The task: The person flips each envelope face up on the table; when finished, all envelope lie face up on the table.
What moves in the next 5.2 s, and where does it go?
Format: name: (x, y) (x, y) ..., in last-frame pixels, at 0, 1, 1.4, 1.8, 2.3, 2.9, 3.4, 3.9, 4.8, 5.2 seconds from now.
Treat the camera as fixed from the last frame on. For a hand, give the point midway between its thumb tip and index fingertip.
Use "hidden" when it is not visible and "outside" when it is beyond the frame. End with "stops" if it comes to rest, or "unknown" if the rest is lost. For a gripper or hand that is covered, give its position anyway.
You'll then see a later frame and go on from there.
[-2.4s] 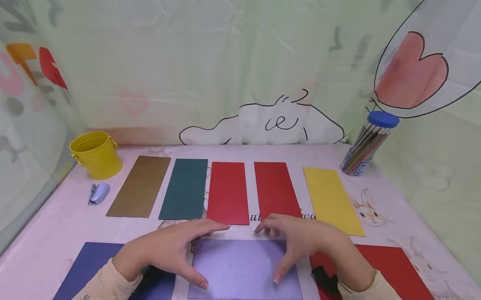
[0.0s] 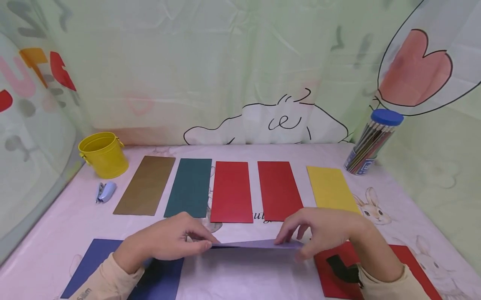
lavender envelope: (254, 245) (253, 254) (253, 257) (253, 258) (258, 254) stops
navy blue envelope: (147, 275) (147, 275) (147, 275) (147, 275) (147, 275) (147, 275) (129, 267) (130, 266) (141, 243) (144, 244)
left hand: (225, 246) (231, 249) (231, 250) (231, 251) (226, 247) (135, 252) (123, 265) (125, 267) (113, 235) (122, 245)
right hand: (297, 250) (293, 239) (293, 243) (291, 241) (285, 242) (215, 255) (184, 273) (189, 274) (195, 226) (198, 234)

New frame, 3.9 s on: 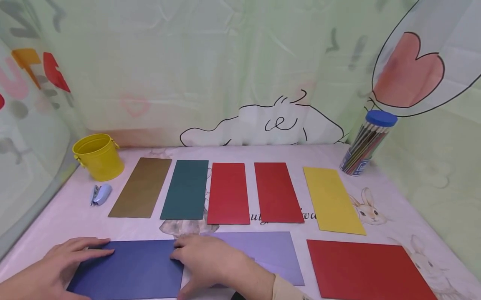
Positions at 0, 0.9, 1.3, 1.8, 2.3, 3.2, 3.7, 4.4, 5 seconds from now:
navy blue envelope: (125, 269) (137, 246) (140, 247) (143, 251) (142, 253) stops
left hand: (120, 271) (108, 238) (117, 248) (125, 251) (124, 251) (126, 256) (190, 220) (309, 245) (344, 273)
right hand: (186, 277) (192, 228) (195, 236) (197, 248) (197, 250) (198, 252) (213, 246) (338, 244) (402, 271)

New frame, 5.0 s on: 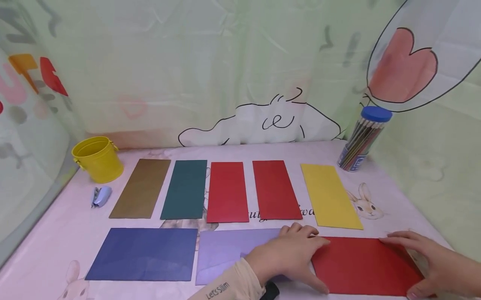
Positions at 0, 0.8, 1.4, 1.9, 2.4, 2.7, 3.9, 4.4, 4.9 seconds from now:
dark red envelope: (364, 266) (364, 267) (377, 250) (370, 249) (367, 256) (365, 258) (362, 261) (362, 261) (357, 259)
left hand: (342, 267) (338, 274) (345, 230) (341, 237) (337, 247) (335, 251) (333, 255) (332, 261) (332, 253)

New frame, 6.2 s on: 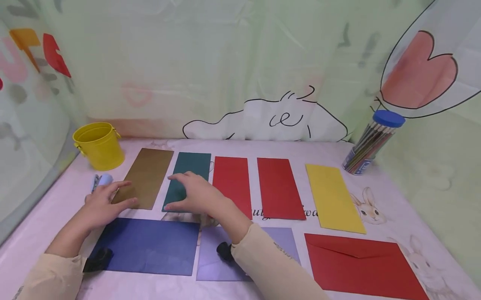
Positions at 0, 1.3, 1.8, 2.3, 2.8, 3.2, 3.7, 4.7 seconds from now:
left hand: (147, 191) (148, 202) (146, 198) (139, 180) (149, 190) (148, 194) (146, 201) (146, 203)
right hand: (179, 193) (169, 198) (168, 185) (165, 191) (165, 202) (166, 205) unknown

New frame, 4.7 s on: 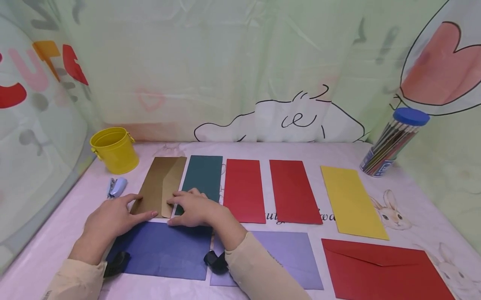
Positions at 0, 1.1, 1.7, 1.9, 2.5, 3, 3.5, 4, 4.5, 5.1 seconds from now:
dark green envelope: (201, 183) (201, 183) (202, 186) (202, 186) (203, 181) (197, 167) (204, 173) (202, 181) (201, 185) (201, 186)
left hand: (159, 206) (208, 196) (207, 204) (207, 206) (208, 205) (201, 177) (205, 186) (204, 195) (204, 201) (203, 203)
right hand: (179, 212) (220, 200) (222, 207) (223, 207) (223, 196) (222, 186) (220, 194) (223, 202) (224, 206) (224, 207)

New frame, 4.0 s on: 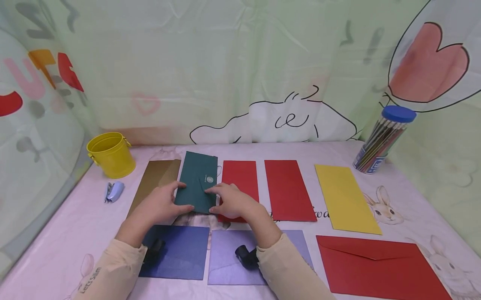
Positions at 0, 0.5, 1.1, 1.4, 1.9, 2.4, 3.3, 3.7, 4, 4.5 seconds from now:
left hand: (200, 196) (200, 202) (199, 204) (199, 205) (207, 200) (232, 197) (244, 209) (244, 210) stops
right hand: (219, 202) (220, 206) (220, 208) (220, 208) (222, 205) (250, 203) (264, 205) stops

